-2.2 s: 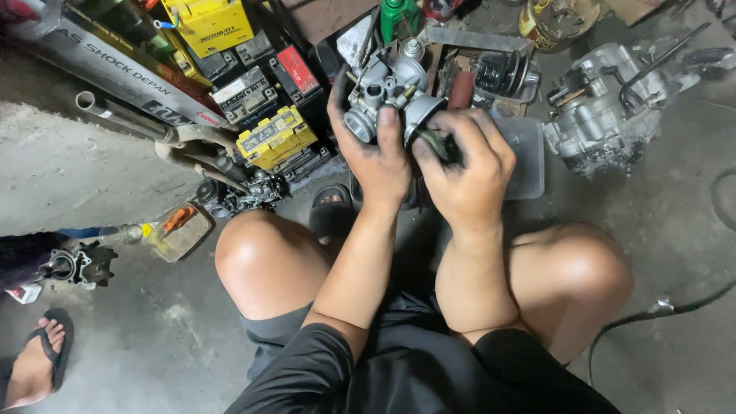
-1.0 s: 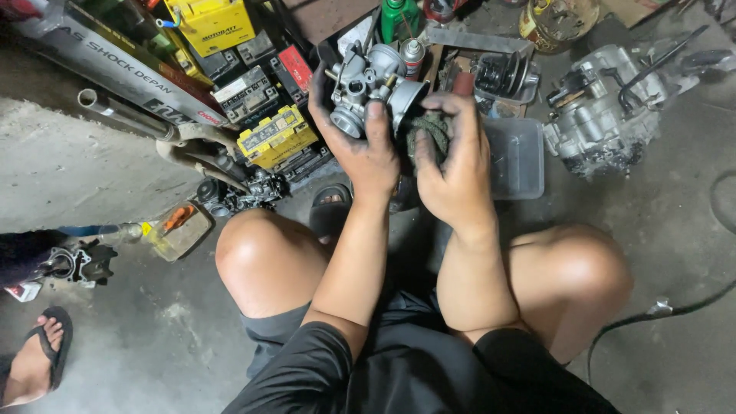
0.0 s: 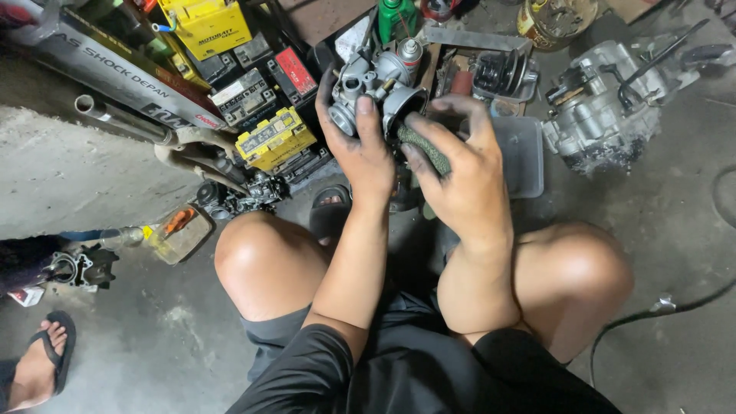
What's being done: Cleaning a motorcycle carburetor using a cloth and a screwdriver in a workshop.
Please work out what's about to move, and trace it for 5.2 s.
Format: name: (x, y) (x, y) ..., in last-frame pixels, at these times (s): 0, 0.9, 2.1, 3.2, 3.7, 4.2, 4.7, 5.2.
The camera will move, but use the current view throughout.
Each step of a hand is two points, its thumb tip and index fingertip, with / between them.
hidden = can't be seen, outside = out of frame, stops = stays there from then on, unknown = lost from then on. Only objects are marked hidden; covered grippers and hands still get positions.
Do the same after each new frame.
silver motorcycle carburetor: (375, 94) (383, 94) (387, 97) (382, 98) (394, 95) (388, 98) (387, 97) (398, 97)
green cloth: (427, 149) (430, 156) (432, 175) (461, 137) (447, 157) (410, 142) (414, 148) (423, 155)
left hand: (364, 103)/(333, 74) (379, 103)/(338, 71) (391, 109)/(346, 69) (336, 86)/(372, 74) (354, 93)/(374, 71) (355, 95)/(362, 74) (350, 96)/(355, 70) (358, 99)/(359, 68)
right hand: (407, 155)/(411, 121) (410, 147)/(411, 124) (439, 164)/(423, 134) (464, 127)/(478, 106) (438, 141)/(462, 119) (403, 158)/(392, 130) (408, 153)/(408, 132) (409, 165)/(409, 143)

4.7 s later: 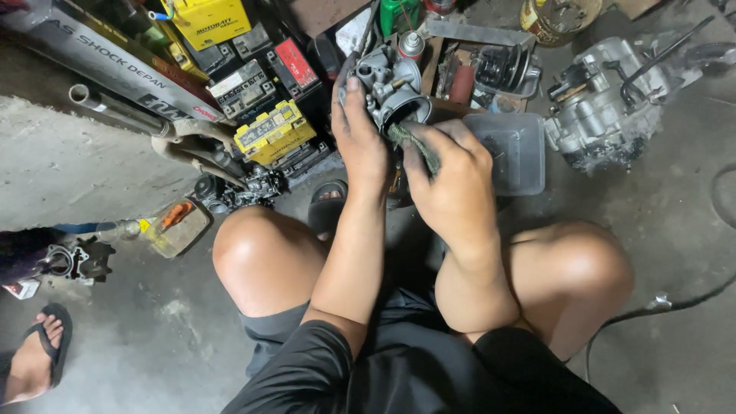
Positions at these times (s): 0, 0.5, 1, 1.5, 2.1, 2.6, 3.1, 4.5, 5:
silver motorcycle carburetor: (389, 91) (400, 91) (395, 94) (391, 93) (382, 96) (411, 100) (422, 102) (423, 104) (429, 102)
green cloth: (416, 144) (425, 151) (449, 130) (444, 134) (476, 134) (454, 134) (438, 123) (477, 134) (418, 107)
left hand: (350, 89)/(356, 62) (359, 92)/(360, 60) (363, 88)/(368, 69) (357, 86)/(365, 73) (327, 84)/(365, 74) (368, 81)/(400, 75) (388, 86)/(398, 81) (383, 74)/(417, 80) (392, 83)/(402, 86)
right hand: (410, 149)/(410, 127) (410, 161)/(411, 138) (442, 137)/(447, 110) (432, 142)/(431, 111) (471, 131)/(480, 113) (454, 124)/(467, 107) (433, 150)/(416, 114) (479, 135)/(490, 109) (421, 155)/(409, 114)

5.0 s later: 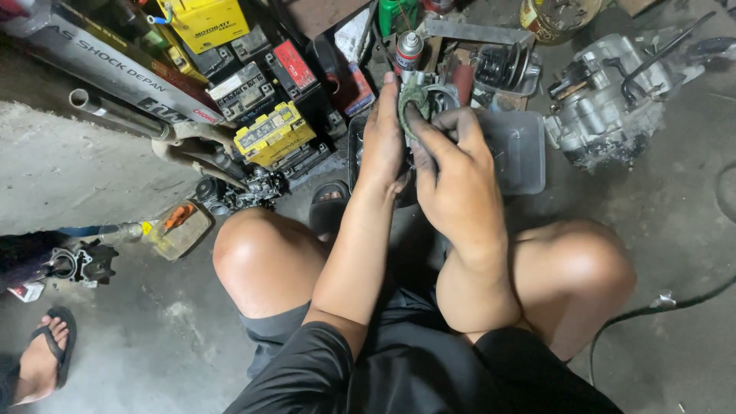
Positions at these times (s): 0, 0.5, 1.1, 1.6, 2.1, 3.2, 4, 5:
silver motorcycle carburetor: (427, 101) (414, 102) (414, 99) (424, 100) (426, 101) (423, 101) (404, 97) (426, 101)
green cloth: (415, 106) (456, 139) (414, 129) (423, 134) (443, 122) (435, 192) (429, 166) (446, 200)
left hand: (390, 82)/(400, 85) (369, 82)/(405, 83) (370, 87)/(376, 76) (380, 87)/(392, 81) (383, 87)/(389, 75) (408, 102)/(382, 64) (411, 93)/(368, 60) (428, 131)/(398, 58)
right hand: (419, 154)/(406, 114) (463, 148)/(463, 122) (413, 163)/(401, 126) (426, 161)/(415, 129) (446, 151)/(441, 115) (443, 150)/(438, 126) (430, 151)/(426, 139) (466, 152)/(460, 122)

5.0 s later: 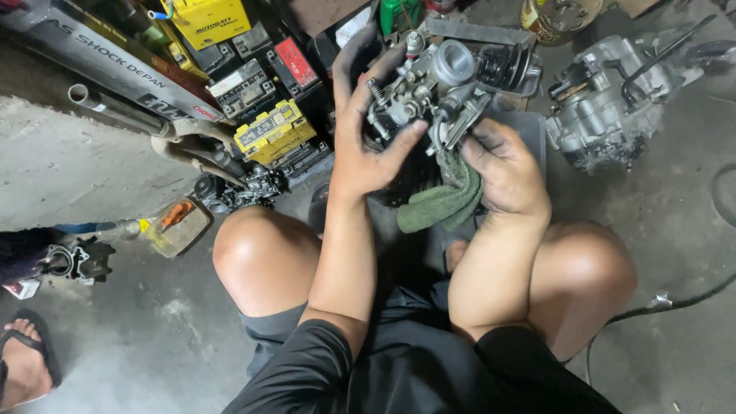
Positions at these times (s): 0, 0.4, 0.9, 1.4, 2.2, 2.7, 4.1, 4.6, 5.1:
silver motorcycle carburetor: (428, 98) (415, 100) (404, 90) (423, 85) (419, 97) (407, 88) (413, 89) (409, 88) (407, 87)
green cloth: (446, 198) (436, 183) (458, 144) (455, 142) (487, 121) (437, 83) (439, 144) (441, 111) (445, 125)
left hand: (430, 128)/(401, 54) (413, 118)/(400, 63) (401, 100)/(371, 67) (416, 108)/(392, 63) (408, 93)/(396, 79) (397, 88)/(380, 70) (396, 89)/(384, 72) (399, 90)/(383, 71) (403, 89)/(370, 70)
right hand: (466, 150)/(461, 119) (446, 158)/(427, 136) (461, 148)/(448, 122) (445, 124)/(457, 107) (499, 103)/(507, 86) (431, 126)/(420, 83) (429, 149)/(426, 115) (438, 139)/(435, 88) (442, 143)/(443, 96)

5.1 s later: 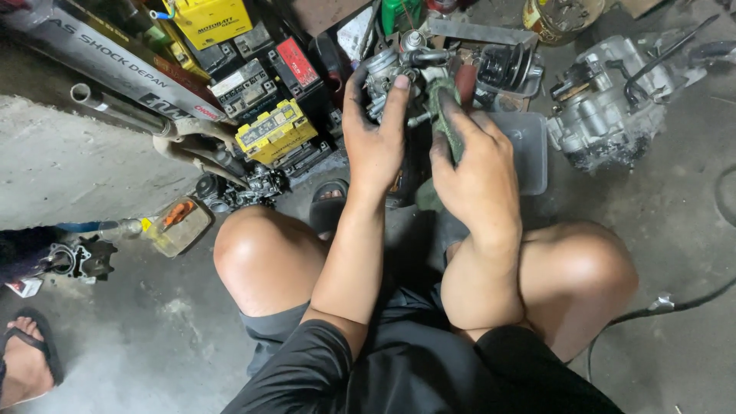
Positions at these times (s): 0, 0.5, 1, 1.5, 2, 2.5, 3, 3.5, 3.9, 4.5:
silver motorcycle carburetor: (407, 86) (411, 90) (416, 103) (423, 96) (428, 101) (428, 100) (426, 101) (427, 102) (427, 97) (417, 93)
green cloth: (445, 124) (472, 136) (495, 118) (435, 133) (430, 157) (419, 160) (420, 161) (417, 148) (413, 162) (424, 145)
left hand: (403, 89)/(370, 70) (361, 79)/(391, 71) (364, 83)/(418, 81) (382, 96)/(394, 78) (391, 101)/(399, 75) (383, 108)/(400, 70) (385, 113)/(399, 65) (367, 109)/(394, 74) (372, 103)/(391, 70) (385, 107)/(391, 62)
right hand: (442, 142)/(443, 95) (480, 137)/(483, 106) (505, 116)/(522, 88) (434, 147)/(430, 104) (429, 167)/(426, 132) (427, 154)/(430, 117) (421, 162)/(424, 131) (424, 159)/(424, 117) (413, 172)/(417, 143) (418, 158)/(420, 106)

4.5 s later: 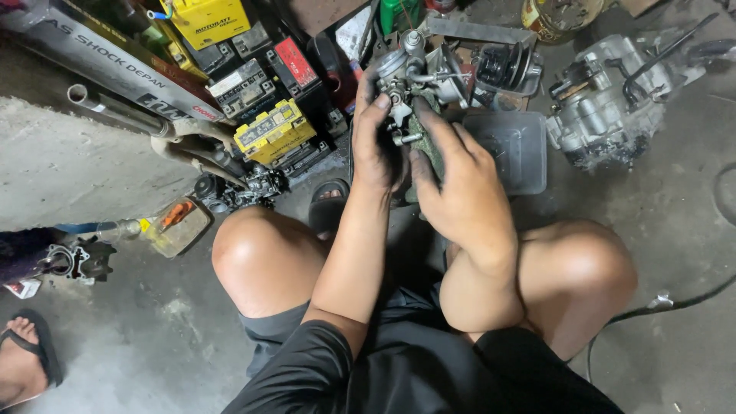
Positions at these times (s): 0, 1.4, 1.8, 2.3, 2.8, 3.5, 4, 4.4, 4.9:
silver motorcycle carburetor: (416, 92) (397, 76) (397, 74) (385, 68) (382, 70) (382, 72) (383, 71) (379, 69) (374, 68)
green cloth: (423, 145) (398, 152) (404, 150) (431, 147) (394, 138) (394, 148) (409, 152) (392, 147) (404, 138)
left hand: (383, 107)/(390, 61) (343, 105)/(374, 79) (346, 109)/(365, 73) (327, 87)/(371, 78) (325, 89)/(349, 68) (334, 98)/(327, 74) (333, 102)/(320, 67) (316, 98)/(355, 86) (308, 89)/(354, 79)
right hand: (417, 159)/(419, 105) (393, 175)/(395, 134) (402, 171)/(408, 136) (411, 139)/(421, 129) (398, 149)/(389, 128) (401, 152)/(388, 133) (423, 152)/(409, 135) (409, 149)/(386, 131) (412, 143)/(398, 119)

